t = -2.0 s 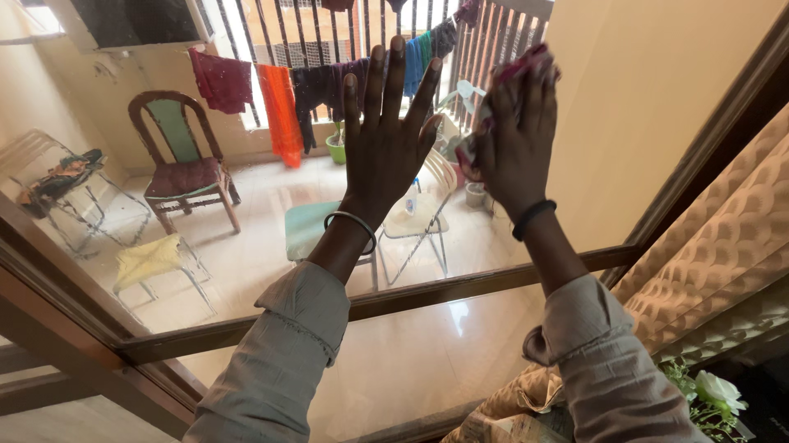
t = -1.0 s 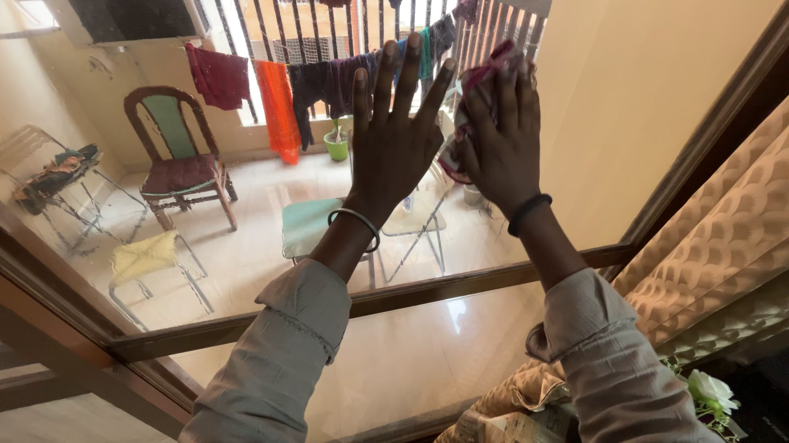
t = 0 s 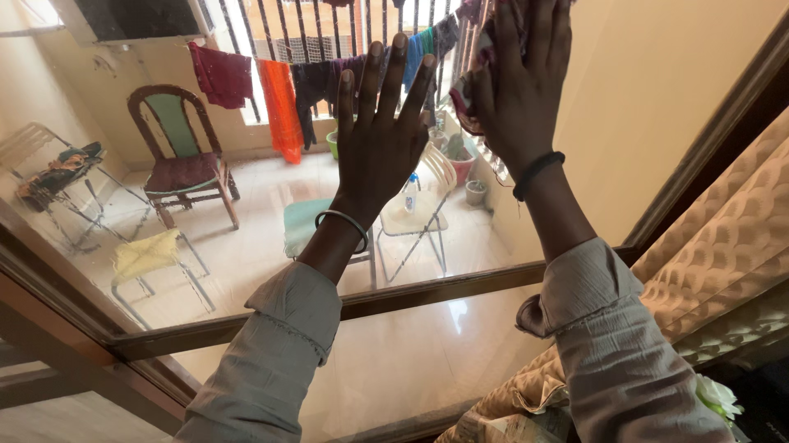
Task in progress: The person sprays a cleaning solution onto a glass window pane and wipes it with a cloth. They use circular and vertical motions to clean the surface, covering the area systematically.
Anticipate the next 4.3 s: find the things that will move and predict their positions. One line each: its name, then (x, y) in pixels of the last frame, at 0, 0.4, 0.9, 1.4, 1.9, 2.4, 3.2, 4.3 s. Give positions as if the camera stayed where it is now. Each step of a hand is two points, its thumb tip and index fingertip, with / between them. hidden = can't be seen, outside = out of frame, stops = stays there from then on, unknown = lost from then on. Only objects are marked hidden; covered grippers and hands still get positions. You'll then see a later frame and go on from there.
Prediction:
maroon patterned cloth: (503, 55) (495, 87) (470, 68) (452, 56) (446, 38) (438, 43) (391, 32) (345, 73)
left hand: (421, 112)/(427, 56) (410, 115)/(414, 56) (418, 116)/(405, 57) (412, 117)/(391, 55) (397, 116)/(382, 58) (377, 111)/(370, 56) (347, 113)/(325, 55) (375, 110)/(355, 49)
right hand: (485, 78)/(498, 14) (473, 112)/(476, 68) (450, 107)/(445, 56) (436, 86)/(433, 36) (429, 59)/outside (415, 69)/(424, 1) (370, 65)/(362, 12) (367, 118)/(370, 46)

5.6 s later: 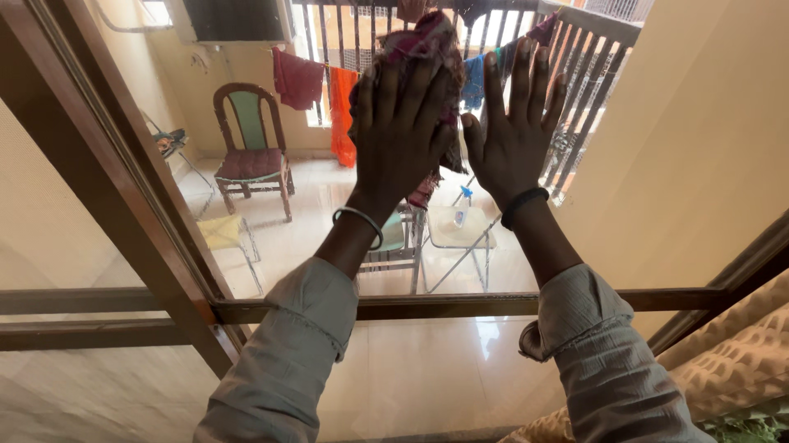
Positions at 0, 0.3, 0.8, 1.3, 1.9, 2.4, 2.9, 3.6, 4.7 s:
maroon patterned cloth: (413, 92) (392, 104) (385, 73) (393, 69) (372, 85) (343, 71) (343, 66) (311, 73) (266, 88)
left hand: (452, 122)/(442, 68) (430, 129)/(419, 78) (432, 97)/(410, 39) (441, 96)/(427, 34) (418, 116)/(400, 63) (395, 98)/(364, 40) (394, 91)/(365, 31) (363, 97)/(327, 36) (320, 109)/(280, 55)
right hand: (466, 112)/(492, 55) (463, 108)/(490, 55) (466, 107)/(493, 54) (468, 109)/(496, 55) (473, 108)/(501, 53) (474, 107)/(503, 54) (479, 108)/(506, 54) (478, 113)/(509, 58) (396, 120)/(402, 61)

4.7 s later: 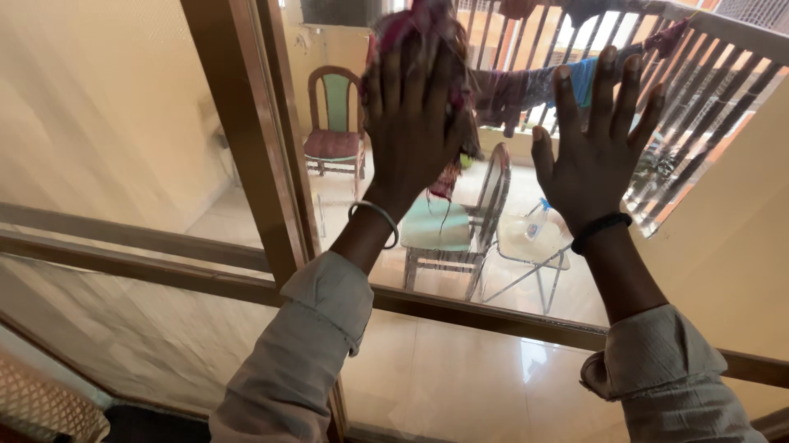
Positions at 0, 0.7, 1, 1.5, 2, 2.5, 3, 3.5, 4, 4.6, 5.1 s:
maroon patterned cloth: (422, 84) (396, 84) (413, 64) (379, 96) (335, 61) (341, 62) (354, 84) (366, 88) (375, 75) (392, 75) (448, 71)
left hand: (466, 108)/(444, 53) (437, 105)/(419, 58) (453, 87)/(439, 28) (416, 122)/(397, 68) (367, 69)/(343, 14) (376, 71)/(353, 14) (394, 102)/(376, 50) (401, 101)/(382, 49) (409, 92)/(388, 42) (428, 88)/(409, 34) (490, 97)/(486, 42)
right hand: (539, 128)/(562, 69) (548, 129)/(570, 69) (548, 129)/(570, 69) (548, 130)/(571, 69) (552, 129)/(574, 72) (549, 131)/(572, 76) (551, 131)/(576, 75) stops

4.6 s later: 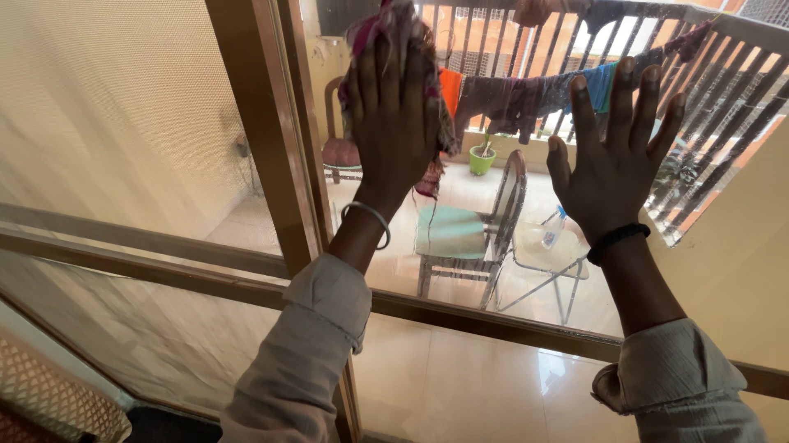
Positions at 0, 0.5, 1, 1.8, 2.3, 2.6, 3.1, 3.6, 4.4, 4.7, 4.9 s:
maroon patterned cloth: (397, 84) (452, 79) (462, 105) (501, 81) (483, 131) (482, 94) (446, 152) (419, 127) (393, 170) (392, 159) (367, 133)
left hand: (433, 95)/(413, 45) (493, 104)/(488, 51) (503, 128)/(502, 81) (545, 104)/(550, 49) (522, 149)/(527, 106) (518, 111)/(524, 64) (479, 166)/(485, 131) (457, 144)/(447, 99) (425, 183)/(420, 149) (426, 174)/(422, 137) (402, 150)/(388, 107)
right hand: (557, 138)/(578, 81) (560, 139)/(581, 81) (574, 148)/(594, 93) (578, 153)/(595, 100) (580, 153)/(598, 100) (580, 154)/(599, 99) (583, 155)/(605, 99) (581, 157)/(602, 104) (586, 156)/(607, 102) (597, 157)/(618, 104) (602, 153)/(623, 106)

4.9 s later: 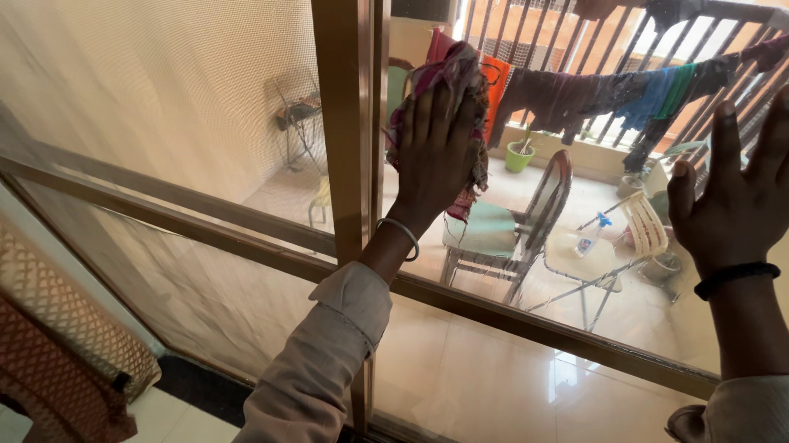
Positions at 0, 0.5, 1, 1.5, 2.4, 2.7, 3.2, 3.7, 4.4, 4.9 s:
maroon patterned cloth: (440, 121) (452, 146) (442, 168) (423, 134) (460, 190) (480, 157) (504, 201) (510, 188) (533, 186) (569, 168)
left hand: (473, 142)/(466, 96) (486, 164)/(491, 124) (472, 181)/(476, 147) (454, 148)/(444, 105) (489, 206)/(497, 175) (511, 175)/(513, 137) (538, 218)/(545, 185) (541, 204)/(544, 171) (567, 204)/(571, 175) (603, 193)/(606, 164)
right hand: (687, 164)/(723, 115) (692, 169)/(727, 117) (692, 167)/(730, 117) (689, 165)/(730, 116) (689, 166)/(725, 109) (683, 168)/(715, 116) (671, 167)/(704, 110) (674, 166)/(706, 108) (670, 168)/(699, 112) (662, 207)/(690, 163)

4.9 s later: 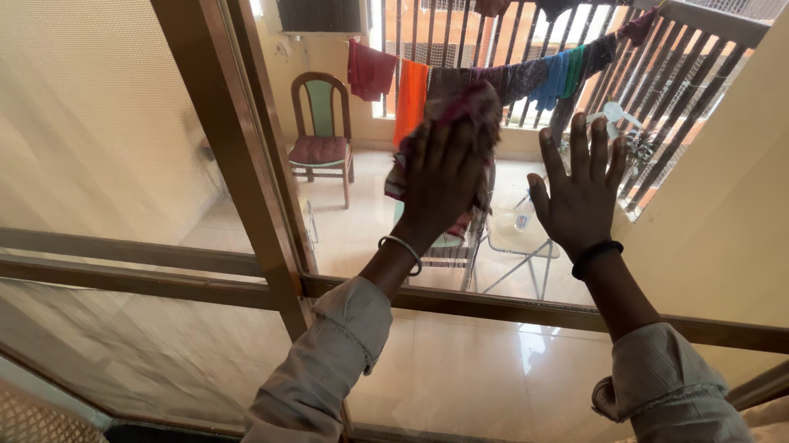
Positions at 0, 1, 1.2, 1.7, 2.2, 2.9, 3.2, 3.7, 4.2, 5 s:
maroon patterned cloth: (446, 150) (442, 145) (462, 151) (455, 124) (457, 71) (464, 51) (459, 82) (424, 67) (428, 81) (379, 75)
left hand: (479, 169)/(476, 142) (479, 163)/(477, 129) (496, 165)/(503, 130) (492, 144)/(498, 101) (503, 72)/(501, 19) (503, 43)/outside (497, 99)/(506, 50) (459, 64)/(457, 12) (465, 92)/(468, 48) (409, 79)/(409, 28)

